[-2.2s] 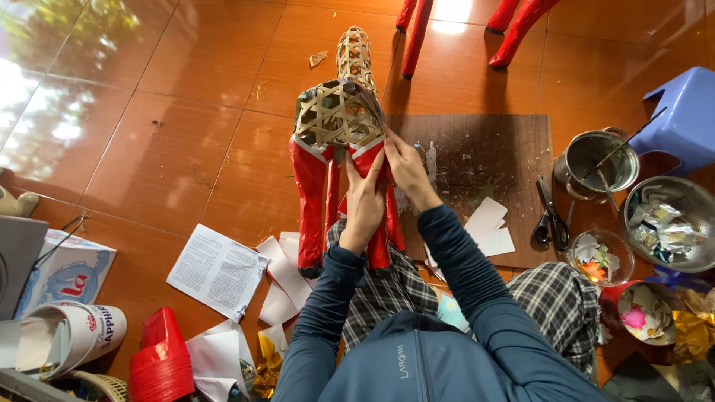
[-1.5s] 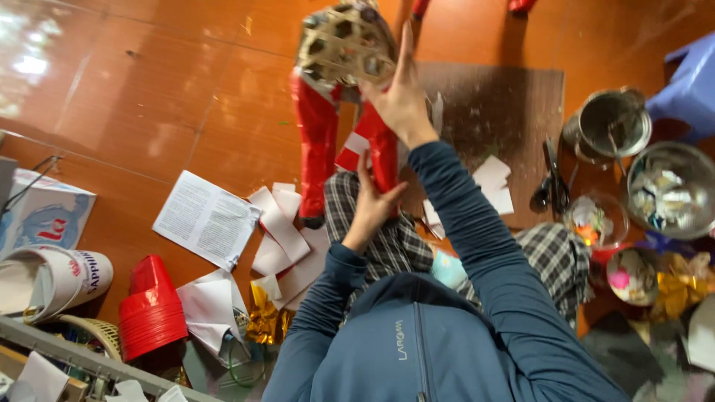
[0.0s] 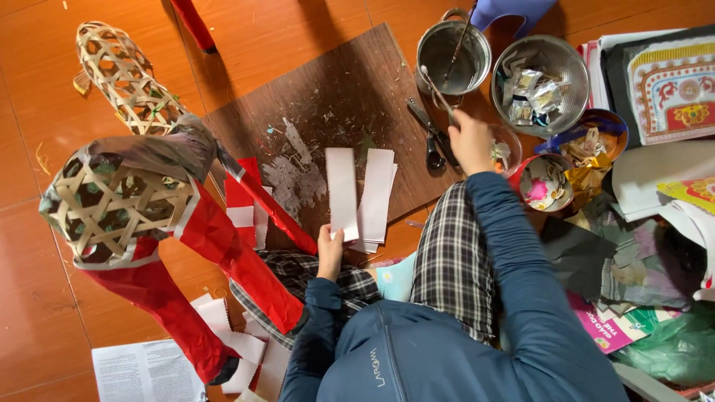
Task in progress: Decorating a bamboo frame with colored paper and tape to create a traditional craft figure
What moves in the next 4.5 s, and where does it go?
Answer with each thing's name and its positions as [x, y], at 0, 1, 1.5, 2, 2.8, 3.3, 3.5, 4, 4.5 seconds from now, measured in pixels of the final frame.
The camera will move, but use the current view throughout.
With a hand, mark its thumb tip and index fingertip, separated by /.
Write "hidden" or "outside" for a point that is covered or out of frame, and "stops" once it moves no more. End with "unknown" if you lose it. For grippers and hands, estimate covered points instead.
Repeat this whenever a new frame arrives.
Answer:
thin glue stick: [439, 96] [338, 193] [355, 224] [352, 204] [403, 85] [413, 118] stops
red paper strip with white back: [342, 193] [331, 200] [330, 192] [321, 189] [327, 194] [329, 219] [325, 227] [271, 264] [145, 245]
left hand: [343, 229]/[340, 226] [353, 222]/[347, 220] [348, 215]/[347, 213] [331, 214]/[334, 214] [337, 220]/[339, 217] [327, 223]/[336, 219] [322, 227]/[315, 215] [251, 264]/[241, 266] [99, 264]/[116, 263]
right hand: [450, 127]/[451, 113] [372, 202]/[357, 194] [390, 239]/[379, 226] [392, 228]/[373, 207] [419, 123]/[412, 113] [340, 235]/[341, 235] [340, 225]/[345, 224] [329, 230]/[323, 219] [223, 171]/[223, 185]

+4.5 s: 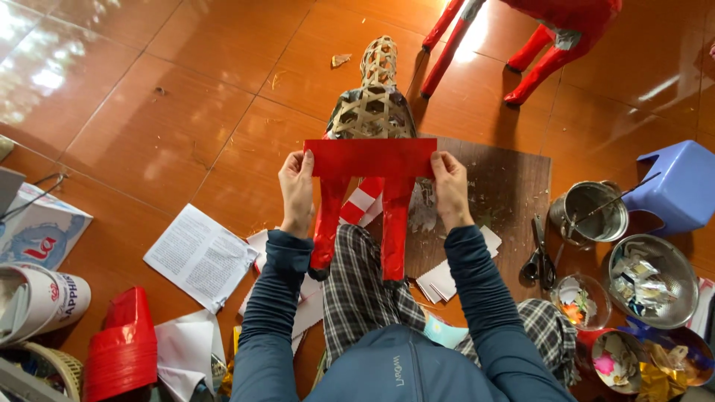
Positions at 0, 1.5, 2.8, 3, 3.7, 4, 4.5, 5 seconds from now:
thin glue stick: [566, 237] [566, 237] [566, 237] [566, 237] [566, 237] [566, 237] [581, 203] [573, 215]
red paper strip with white back: [370, 157] [376, 150] [365, 134] stops
red paper strip with white back: hidden hidden [467, 246] [462, 248] [451, 245] [439, 240] [430, 239] [430, 240]
left hand: [310, 148]/[316, 156] [320, 129]/[343, 142] [357, 243]/[369, 238] [408, 246]/[417, 249] [436, 258]/[430, 261] [432, 259]/[429, 253] [417, 264]/[427, 237] [420, 264]/[432, 233]
right hand: [436, 150]/[424, 159] [431, 157]/[433, 137] [433, 257]/[449, 249] [432, 259]/[442, 255] [422, 281]/[422, 271] [442, 274]/[440, 263] [561, 209]/[573, 211] [561, 237]/[564, 230]

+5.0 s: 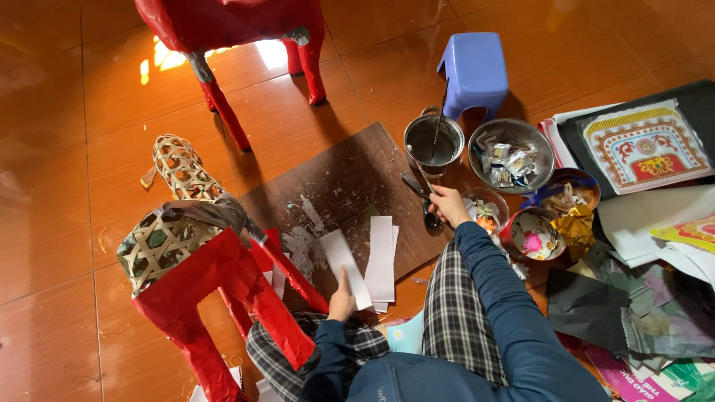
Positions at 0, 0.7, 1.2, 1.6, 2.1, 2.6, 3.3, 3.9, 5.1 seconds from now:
thin glue stick: [422, 173] [377, 221] [346, 240] [341, 255] [355, 302] [350, 254] [338, 235] [330, 234] [416, 172]
red paper strip with white back: [345, 269] [338, 255] [344, 246] [342, 252] [339, 243] [339, 245] [339, 249] [337, 254] [322, 263]
left hand: [351, 295]/[343, 262] [352, 284]/[321, 260] [357, 274]/[336, 269] [353, 283]/[349, 275] [341, 269]/[341, 268] [344, 272]/[345, 268] [344, 274]/[343, 273] [347, 298]/[351, 280] [314, 285]/[310, 280]
right hand: [430, 193]/[430, 185] [401, 241]/[397, 235] [377, 245]/[366, 242] [367, 264]/[357, 257] [394, 313]/[381, 306] [378, 266]/[368, 259] [363, 247]/[353, 241] [356, 243]/[348, 238] [341, 268]/[335, 261]

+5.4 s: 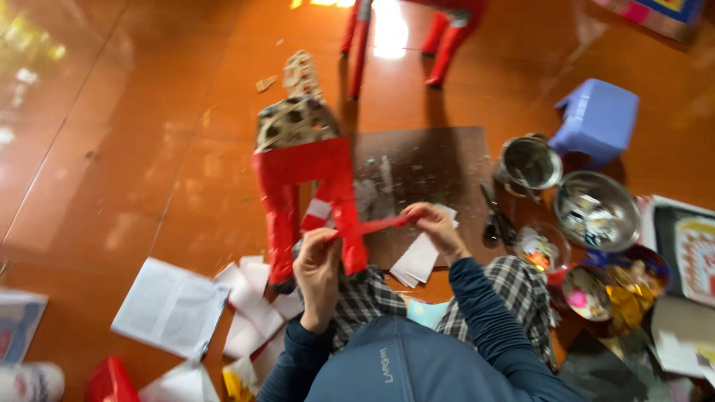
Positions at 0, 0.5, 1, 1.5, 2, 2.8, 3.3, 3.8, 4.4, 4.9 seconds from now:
bamboo horse frame with red legs: [302, 147] [302, 147] [302, 147] [303, 159] [304, 159] [307, 160] [302, 158] [300, 161] [304, 163] [305, 152]
red paper strip with white back: [374, 226] [297, 151] [295, 153] [302, 154] [306, 152] [307, 156] [301, 150] [297, 154] [297, 148] [298, 139]
left hand: [344, 241]/[340, 237] [243, 173]/[220, 144] [246, 173]/[247, 143] [253, 177]/[256, 152] [247, 181]/[249, 159] [254, 186]/[254, 171] [255, 179]/[266, 186] [243, 164]/[284, 172] [255, 193]/[271, 173] [255, 188]/[266, 184]
right hand: [411, 224]/[408, 219] [368, 136]/[364, 109] [358, 144]/[350, 135] [355, 148]/[345, 140] [347, 150]/[340, 139] [352, 150]/[342, 145] [346, 153]/[347, 171] [328, 145]/[355, 157] [328, 151]/[336, 149] [364, 178]/[358, 170]

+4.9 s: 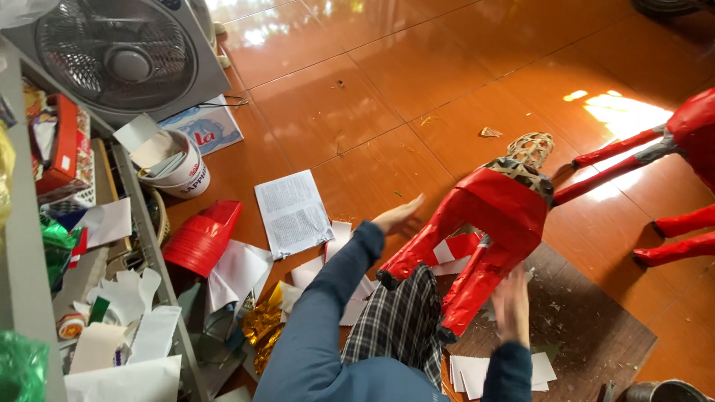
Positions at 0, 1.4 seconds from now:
left hand: [419, 197]/[422, 201] [470, 357]/[460, 365]
right hand: [517, 270]/[510, 259] [467, 378]/[465, 374]

